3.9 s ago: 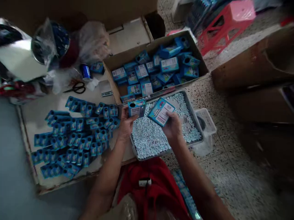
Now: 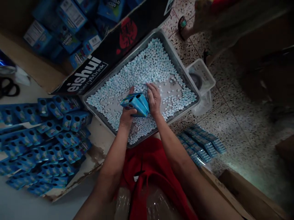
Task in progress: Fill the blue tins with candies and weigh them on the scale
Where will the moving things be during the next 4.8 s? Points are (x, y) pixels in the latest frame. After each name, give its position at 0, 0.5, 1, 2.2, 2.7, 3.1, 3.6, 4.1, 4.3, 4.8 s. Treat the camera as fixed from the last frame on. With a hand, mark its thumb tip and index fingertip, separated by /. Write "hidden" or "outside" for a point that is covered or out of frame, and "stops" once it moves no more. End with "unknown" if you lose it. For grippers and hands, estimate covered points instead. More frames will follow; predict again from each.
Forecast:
blue candy box: (133, 105) (129, 116) (124, 112) (124, 100) (137, 108) (127, 110) (114, 111) (110, 120) (110, 119) (114, 120)
blue candy box: (139, 102) (128, 106) (121, 104) (124, 92) (139, 99) (126, 101) (110, 103) (106, 111) (106, 111) (111, 111)
left hand: (138, 108)/(136, 97) (139, 125)/(125, 101) (135, 114)/(116, 102) (131, 108)/(123, 86) (143, 117)/(136, 93) unknown
right hand: (149, 91)/(144, 85) (152, 80)/(143, 84) (141, 88)/(134, 91) (135, 68)/(136, 63) unknown

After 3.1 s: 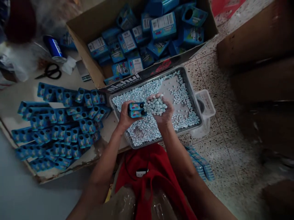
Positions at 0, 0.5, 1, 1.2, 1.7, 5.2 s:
blue candy box: (147, 114) (137, 112) (130, 118) (129, 118) (132, 119) hidden
blue candy box: (149, 107) (136, 105) (129, 110) (128, 110) (132, 112) hidden
right hand: (164, 97)/(158, 98) (154, 103)/(142, 108) (143, 123)/(148, 112) (141, 119)/(140, 110) (153, 103)/(150, 105) (175, 134)/(174, 123)

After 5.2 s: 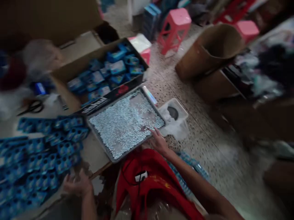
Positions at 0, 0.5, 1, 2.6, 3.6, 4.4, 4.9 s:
red and steel bowl: (172, 113) (172, 113) (172, 113) (194, 110) (196, 109) (212, 106) (176, 110)
clear plastic bag of candies: (176, 126) (176, 126) (176, 126) (169, 115) (164, 118) (180, 103) (174, 108)
left hand: (84, 168)/(71, 176) (104, 126)/(97, 123) (136, 114)/(130, 108) (157, 113)/(155, 109) unknown

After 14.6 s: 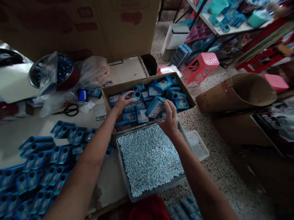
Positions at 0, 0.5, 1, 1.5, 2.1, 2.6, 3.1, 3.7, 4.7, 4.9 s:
blue candy box: (135, 97) (143, 137) (156, 166) (147, 164) (142, 159) (140, 165) (137, 154) (144, 148) (143, 152) (141, 147)
blue candy box: (156, 108) (163, 151) (160, 181) (156, 167) (146, 165) (145, 170) (139, 160) (146, 155) (144, 158) (143, 155)
left hand: (136, 101)/(136, 96) (139, 133)/(140, 133) (149, 163)/(152, 167) (141, 161)/(149, 161) (154, 168)/(140, 162) (150, 172)/(139, 164) (138, 166)/(134, 156) (147, 160)/(143, 147) (148, 162)/(145, 148) (148, 160)/(140, 144)
right hand: (157, 116)/(162, 101) (166, 156)/(164, 152) (156, 188)/(167, 170) (155, 176)/(158, 159) (150, 177)/(152, 159) (144, 178)/(144, 158) (165, 147)/(173, 141) (172, 143)/(162, 143) (166, 154)/(152, 154) (169, 163)/(157, 154)

